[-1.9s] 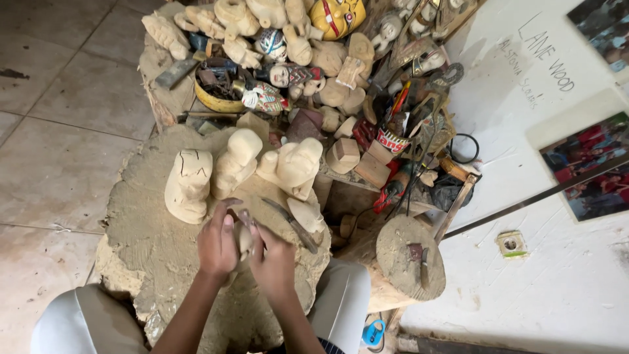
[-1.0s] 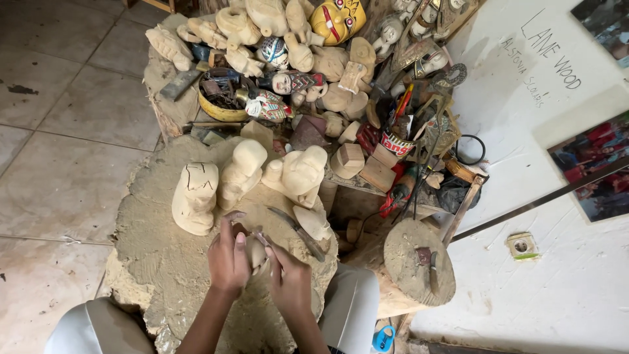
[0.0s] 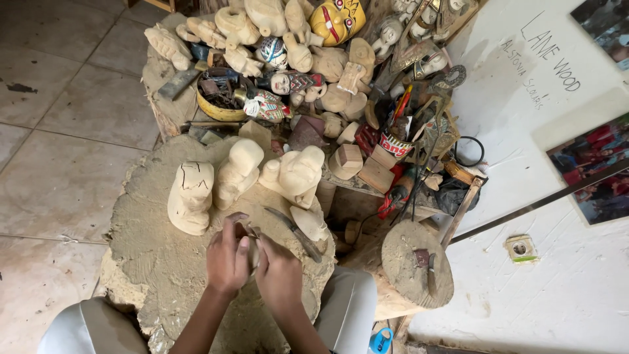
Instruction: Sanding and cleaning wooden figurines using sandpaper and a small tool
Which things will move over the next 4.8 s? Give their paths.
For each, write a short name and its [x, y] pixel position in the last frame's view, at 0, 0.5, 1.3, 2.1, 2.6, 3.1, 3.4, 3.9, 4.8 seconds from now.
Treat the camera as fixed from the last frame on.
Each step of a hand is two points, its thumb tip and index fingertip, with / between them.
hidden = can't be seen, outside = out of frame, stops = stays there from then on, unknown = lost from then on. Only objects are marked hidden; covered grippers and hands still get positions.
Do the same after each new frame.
pale carved wooden figurine: [251, 256] [251, 256] [238, 257] [238, 258] [240, 256] [242, 259] [240, 256] [259, 245] [264, 245]
small dark brown piece of sandpaper: [252, 233] [271, 230] [254, 221] [260, 227] [262, 224] [271, 234] [263, 224] [280, 215] [291, 229]
left hand: [245, 239]/[244, 221] [259, 218]/[270, 204] [256, 242]/[244, 219] [254, 245]/[244, 218] [255, 240]/[248, 216] [256, 240]/[251, 218] [256, 239]/[254, 213] [263, 229]/[273, 209] [268, 233]/[276, 206]
right hand: [259, 245]/[258, 234] [269, 251]/[269, 231] [260, 229]/[249, 215] [268, 238]/[259, 223] [272, 228]/[258, 221] [275, 246]/[265, 232] [270, 231]/[259, 232] [286, 217]/[273, 216] [297, 226]/[282, 239]

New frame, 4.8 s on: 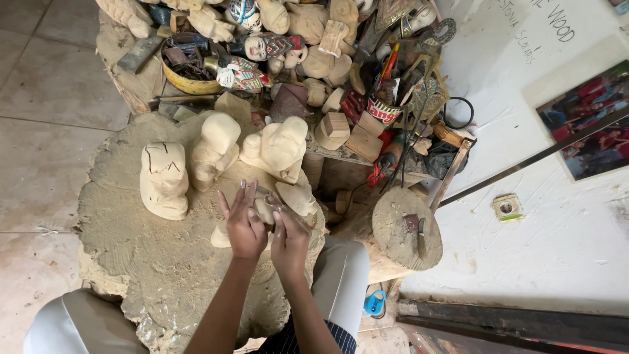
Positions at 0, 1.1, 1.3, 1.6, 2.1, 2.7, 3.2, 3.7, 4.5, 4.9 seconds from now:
pale carved wooden figurine: [248, 222] [230, 225] [227, 225] [228, 225] [228, 224] [232, 225] [246, 222] [250, 222] [255, 231] [268, 238]
small dark brown piece of sandpaper: [273, 205] [242, 205] [243, 210] [248, 201] [252, 206] [250, 203] [275, 208] [278, 206] [275, 224] [291, 236]
left hand: [250, 210]/[256, 180] [226, 204]/[229, 181] [224, 215]/[229, 195] [228, 216]/[226, 196] [230, 212]/[227, 192] [230, 213]/[225, 194] [249, 216]/[242, 196] [255, 215]/[250, 197] [242, 221]/[243, 199] [262, 224]/[266, 213]
right hand: [279, 202]/[264, 216] [244, 216]/[235, 208] [237, 213]/[228, 208] [241, 192]/[232, 204] [244, 204]/[229, 193] [246, 199]/[239, 220] [265, 201]/[255, 226] [270, 197]/[249, 210] [279, 208]/[262, 204] [301, 218]/[283, 200]

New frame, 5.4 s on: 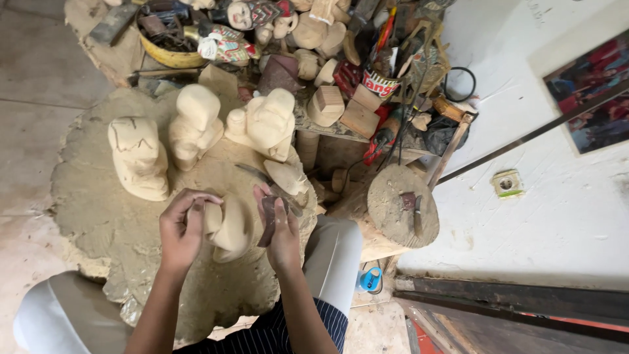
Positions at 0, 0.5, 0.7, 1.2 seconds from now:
pale carved wooden figurine: [226, 226] [217, 221] [207, 220] [201, 221]
small dark brown piece of sandpaper: [268, 218] [250, 212] [229, 215] [230, 214]
left hand: [199, 198]/[218, 200] [192, 196]/[208, 198] [180, 199]/[196, 200] [167, 201]/[190, 200]
right hand: [279, 198]/[264, 188] [238, 206]/[238, 194] [228, 210]/[228, 191] [216, 213]/[212, 189]

